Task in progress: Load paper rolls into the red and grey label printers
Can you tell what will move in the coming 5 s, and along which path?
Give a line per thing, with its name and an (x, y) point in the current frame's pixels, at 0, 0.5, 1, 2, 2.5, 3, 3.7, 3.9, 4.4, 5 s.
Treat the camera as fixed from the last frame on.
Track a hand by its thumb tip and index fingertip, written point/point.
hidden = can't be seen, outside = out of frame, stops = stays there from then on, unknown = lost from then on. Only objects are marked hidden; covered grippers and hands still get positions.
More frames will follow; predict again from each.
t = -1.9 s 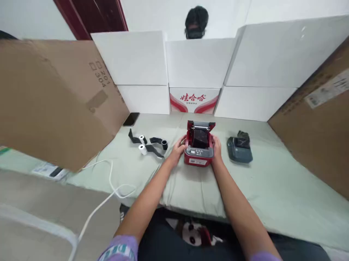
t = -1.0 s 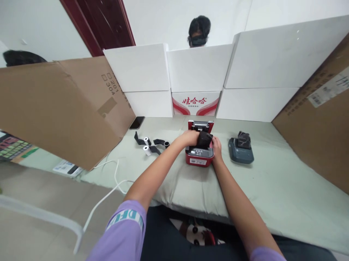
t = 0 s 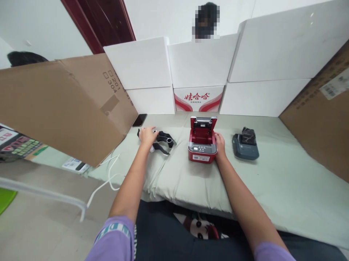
thin black paper roll: (170, 143) (170, 141) (180, 125) (201, 139) (202, 139) (202, 139) hidden hidden hidden hidden
left hand: (158, 132)/(156, 129) (173, 144)/(173, 140) (181, 122)/(178, 119) (203, 134)/(198, 136) (200, 134)/(199, 134) (199, 139)/(198, 142) (201, 131)/(201, 135) (201, 134)/(202, 138) (192, 140)/(191, 125) (193, 141)/(193, 125)
right hand: (215, 133)/(212, 134) (215, 133)/(212, 134) (215, 133)/(212, 134) (215, 133)/(212, 133) (215, 132)/(212, 131) (214, 132)/(213, 123) (217, 131)/(213, 132) (214, 135)/(212, 132) (212, 138)/(212, 128) (212, 139)/(212, 128)

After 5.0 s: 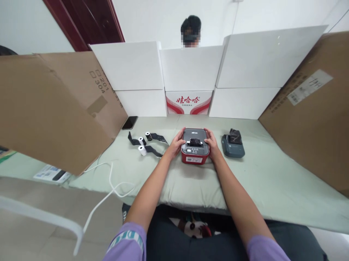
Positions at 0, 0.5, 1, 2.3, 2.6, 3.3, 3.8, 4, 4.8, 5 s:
red label printer: (195, 146) (195, 146) (195, 147) (207, 121) (217, 115) (221, 123) stops
grey label printer: (233, 146) (233, 146) (233, 146) (233, 146) (233, 146) (233, 146) (199, 144) (192, 142) (193, 147) (194, 146)
left hand: (186, 142)/(185, 127) (186, 141)/(186, 128) (186, 143)/(187, 129) (209, 139)/(193, 115) (220, 129)/(208, 107) unknown
right hand: (204, 140)/(204, 129) (205, 138)/(203, 129) (203, 140)/(201, 130) (209, 137)/(208, 114) (218, 127)/(216, 110) (227, 142)/(244, 130) (196, 153)/(211, 137) (186, 150)/(201, 135) unknown

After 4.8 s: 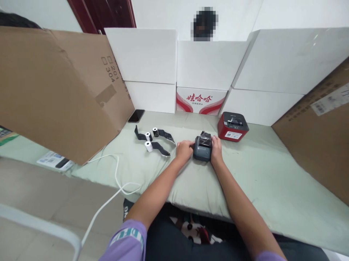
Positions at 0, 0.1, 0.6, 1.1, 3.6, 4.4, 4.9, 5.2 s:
white paper roll with dark tail: (149, 146) (149, 146) (149, 146) (149, 146) (149, 146) (149, 146) (196, 119) (206, 135)
black paper roll with white ends: hidden hidden hidden (204, 138) (165, 139) (168, 145) stops

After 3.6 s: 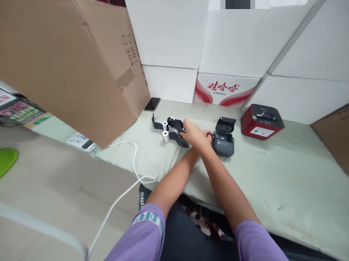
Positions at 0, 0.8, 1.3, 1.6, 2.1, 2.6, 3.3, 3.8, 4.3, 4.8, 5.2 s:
white paper roll with dark tail: (166, 136) (166, 136) (226, 109) (229, 130) (224, 134) (223, 137) hidden hidden hidden hidden hidden
black paper roll with white ends: (183, 130) (186, 137) stops
left hand: (209, 136)/(214, 136) (209, 136)/(214, 136) (210, 136)/(215, 137) (209, 136)/(215, 135) (212, 136)/(219, 133) (211, 137)/(219, 132) (223, 147)/(228, 138) (222, 141)/(224, 139) (220, 133)/(224, 130) (220, 138)/(219, 125) (218, 137)/(218, 126)
right hand: (182, 133)/(182, 128) (169, 137)/(163, 135) (228, 112)/(229, 109) (232, 132)/(237, 130) (228, 136)/(227, 132) (225, 138)/(226, 134) (235, 129)/(233, 125) (232, 129)/(228, 126) (230, 137)/(227, 131) (228, 140)/(227, 128) (230, 138)/(228, 128)

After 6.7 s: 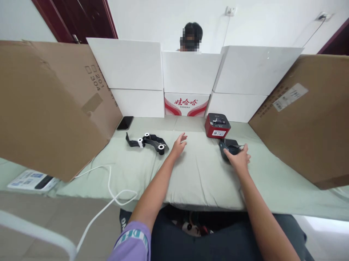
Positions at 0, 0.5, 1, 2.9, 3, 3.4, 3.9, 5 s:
red label printer: (218, 126) (218, 127) (212, 124) (196, 144) (196, 144) (194, 145) stops
left hand: (186, 144)/(186, 134) (206, 125)/(204, 121) unknown
right hand: (226, 149)/(244, 144) (226, 123)/(226, 126) (213, 132)/(214, 123) (208, 139)/(204, 141) (207, 139)/(204, 141) (207, 139)/(203, 140) (208, 140)/(204, 140) (191, 140)/(188, 140)

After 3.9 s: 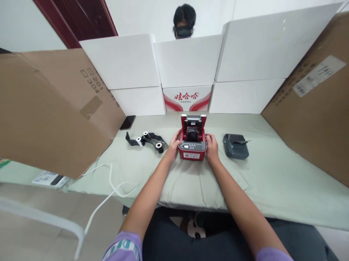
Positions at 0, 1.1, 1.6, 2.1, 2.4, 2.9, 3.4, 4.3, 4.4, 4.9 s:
thin black paper roll: (192, 133) (188, 132) (190, 133) (134, 137) (133, 151) (136, 152) stops
small white roll with black tail: (140, 141) (140, 141) (140, 141) (140, 141) (140, 141) (137, 141) (180, 125) (192, 134) (193, 134) (193, 137)
left hand: (182, 142)/(182, 130) (180, 135)/(177, 143) stops
right hand: (208, 136)/(204, 136) (189, 137)/(186, 137) (190, 139)/(189, 136) (128, 140)/(133, 137) (131, 153)/(135, 151) (138, 141)/(137, 139) (180, 134)/(180, 124) (198, 135)/(195, 132) (198, 135)/(195, 132) (200, 137)/(194, 134)

